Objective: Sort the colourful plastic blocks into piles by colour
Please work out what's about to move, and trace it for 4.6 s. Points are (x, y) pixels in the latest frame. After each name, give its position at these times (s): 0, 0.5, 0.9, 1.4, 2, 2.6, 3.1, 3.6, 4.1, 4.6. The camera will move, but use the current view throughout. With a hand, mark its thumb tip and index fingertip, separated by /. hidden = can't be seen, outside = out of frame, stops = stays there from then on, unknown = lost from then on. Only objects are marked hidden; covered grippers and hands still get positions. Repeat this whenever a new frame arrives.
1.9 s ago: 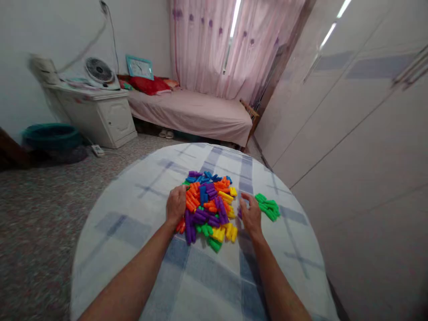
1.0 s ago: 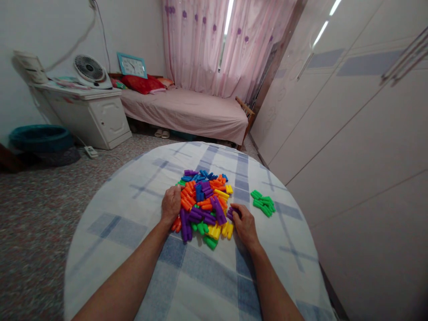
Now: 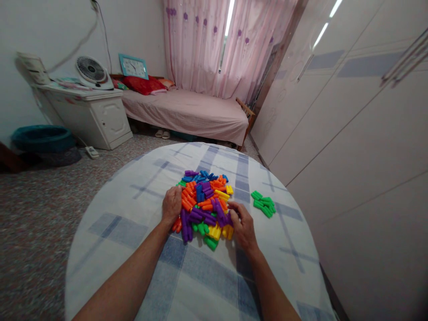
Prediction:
small purple block: (230, 218) (231, 218) (237, 218) (244, 218) (244, 218) (244, 218) (244, 217) (259, 213) stops
long purple block: (220, 212) (223, 209) (242, 202) (232, 209) (232, 209) (232, 209) (232, 209) (232, 209) (231, 206) (246, 199)
bunch of green blocks: (263, 204) (263, 204) (263, 204) (263, 204) (261, 200) (249, 187) stops
yellow block: (227, 232) (227, 232) (239, 227) stops
right hand: (232, 211)/(227, 204) (224, 214)/(222, 203) (243, 205)/(243, 200) (256, 206)/(256, 200) (254, 206)/(269, 199) (249, 191)/(256, 187) (244, 221)/(240, 211) (263, 212)/(259, 205) (237, 210)/(236, 202) (247, 206)/(246, 198)

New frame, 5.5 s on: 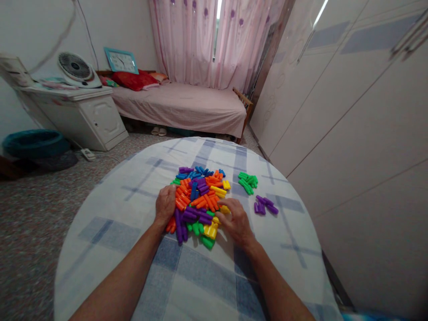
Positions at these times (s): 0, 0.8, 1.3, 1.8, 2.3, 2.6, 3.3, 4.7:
long stepped purple block: (198, 216) (210, 209) (266, 191) (267, 197) stops
right hand: (219, 212)/(218, 204) (221, 215)/(220, 208) (274, 197)/(274, 199) (273, 202)/(276, 199) (253, 195)/(259, 186) (252, 189)/(253, 184) (249, 186)/(253, 182) (240, 200)/(234, 199)

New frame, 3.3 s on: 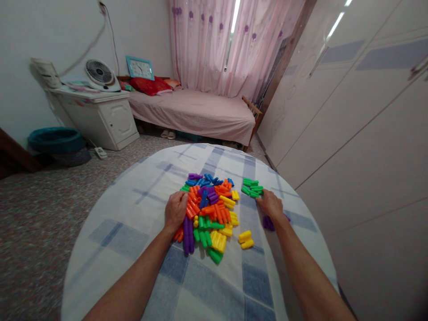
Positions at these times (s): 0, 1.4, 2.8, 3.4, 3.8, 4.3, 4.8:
long two-row purple block: (189, 237) (189, 237) (189, 237) (189, 237) (189, 237) (189, 232) (184, 221)
short purple block: (195, 177) (195, 177) (210, 181) (217, 187) (253, 211) (246, 209) (246, 209)
wide purple block: (212, 195) (212, 195) (212, 195) (215, 191) (251, 213) (248, 221) (248, 221)
left hand: (187, 194)/(190, 198) (187, 192)/(188, 186) (213, 184)/(213, 184) (217, 197)/(218, 186) (251, 217)/(257, 201) (196, 235)/(191, 220) (186, 227)/(187, 210)
right hand: (258, 198)/(262, 194) (249, 213)/(243, 211) (249, 214)/(242, 213) (249, 214)/(242, 213) (261, 211)/(254, 203) (257, 211)/(250, 205) (256, 211)/(249, 205)

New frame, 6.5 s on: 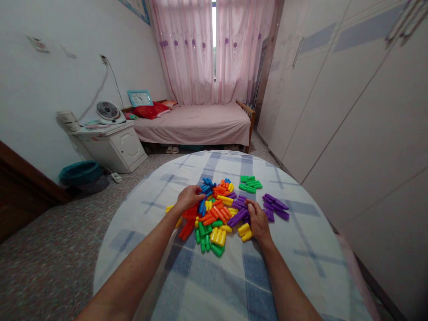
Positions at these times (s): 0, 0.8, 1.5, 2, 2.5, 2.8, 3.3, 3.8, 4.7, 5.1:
purple block: (200, 192) (209, 191) (240, 200) stops
left hand: (204, 196)/(202, 194) (208, 193)/(211, 188) (181, 195)/(181, 193) (182, 197)/(187, 194) (184, 197)/(189, 194) (185, 197)/(190, 195) (184, 197)/(188, 195) stops
right hand: (250, 204)/(245, 200) (249, 204)/(245, 200) (249, 204)/(244, 200) (232, 184)/(231, 178) (207, 178)/(214, 184) (199, 193)/(202, 196) (197, 259)/(196, 220) (194, 241)/(193, 216) (246, 213)/(240, 205) (239, 221)/(233, 211)

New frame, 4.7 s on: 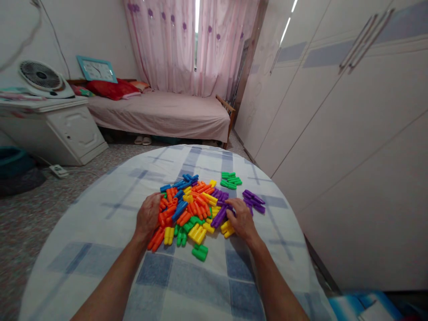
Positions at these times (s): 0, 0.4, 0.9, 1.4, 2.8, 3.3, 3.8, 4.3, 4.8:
long two-row purple block: (220, 217) (215, 218) (258, 201) (256, 206) hidden hidden hidden hidden hidden
wide purple block: (229, 214) (229, 214) (229, 214) (229, 214) (260, 201) (268, 206) stops
purple block: (223, 197) (223, 197) (223, 197) (223, 197) (223, 197) (223, 197) (223, 196) (225, 196) (257, 192)
right hand: (229, 210)/(223, 203) (223, 219)/(217, 209) (260, 203)/(257, 198) (264, 206)/(264, 203) (258, 203)/(261, 197) (263, 204)/(266, 199) (223, 201)/(221, 190) (225, 200)/(224, 193) (259, 191)/(257, 187)

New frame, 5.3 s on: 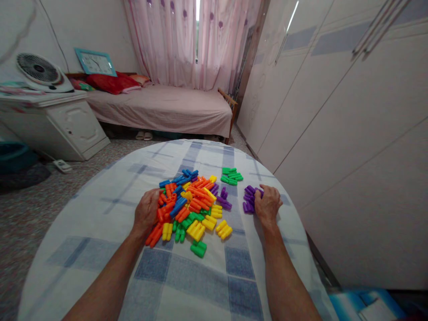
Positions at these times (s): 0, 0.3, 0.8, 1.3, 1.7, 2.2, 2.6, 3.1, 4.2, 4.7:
small purple block: (224, 193) (224, 193) (230, 192) (262, 192) hidden hidden hidden hidden hidden hidden
slim purple block: (225, 204) (225, 204) (225, 204) (225, 204) (222, 201) (226, 196) (266, 189) (268, 189) (270, 195) hidden
short purple block: (215, 189) (215, 189) (215, 189) (215, 189) (215, 189) (215, 189) (215, 189) (215, 189) (216, 186) (261, 184)
right hand: (260, 191)/(260, 186) (227, 194)/(227, 186) (234, 191)/(231, 189) (263, 191)/(261, 187) (226, 203)/(224, 196) (226, 199)/(224, 195) (265, 190)/(267, 186) (267, 191)/(269, 187) (217, 189)/(218, 186) (269, 182)/(268, 178)

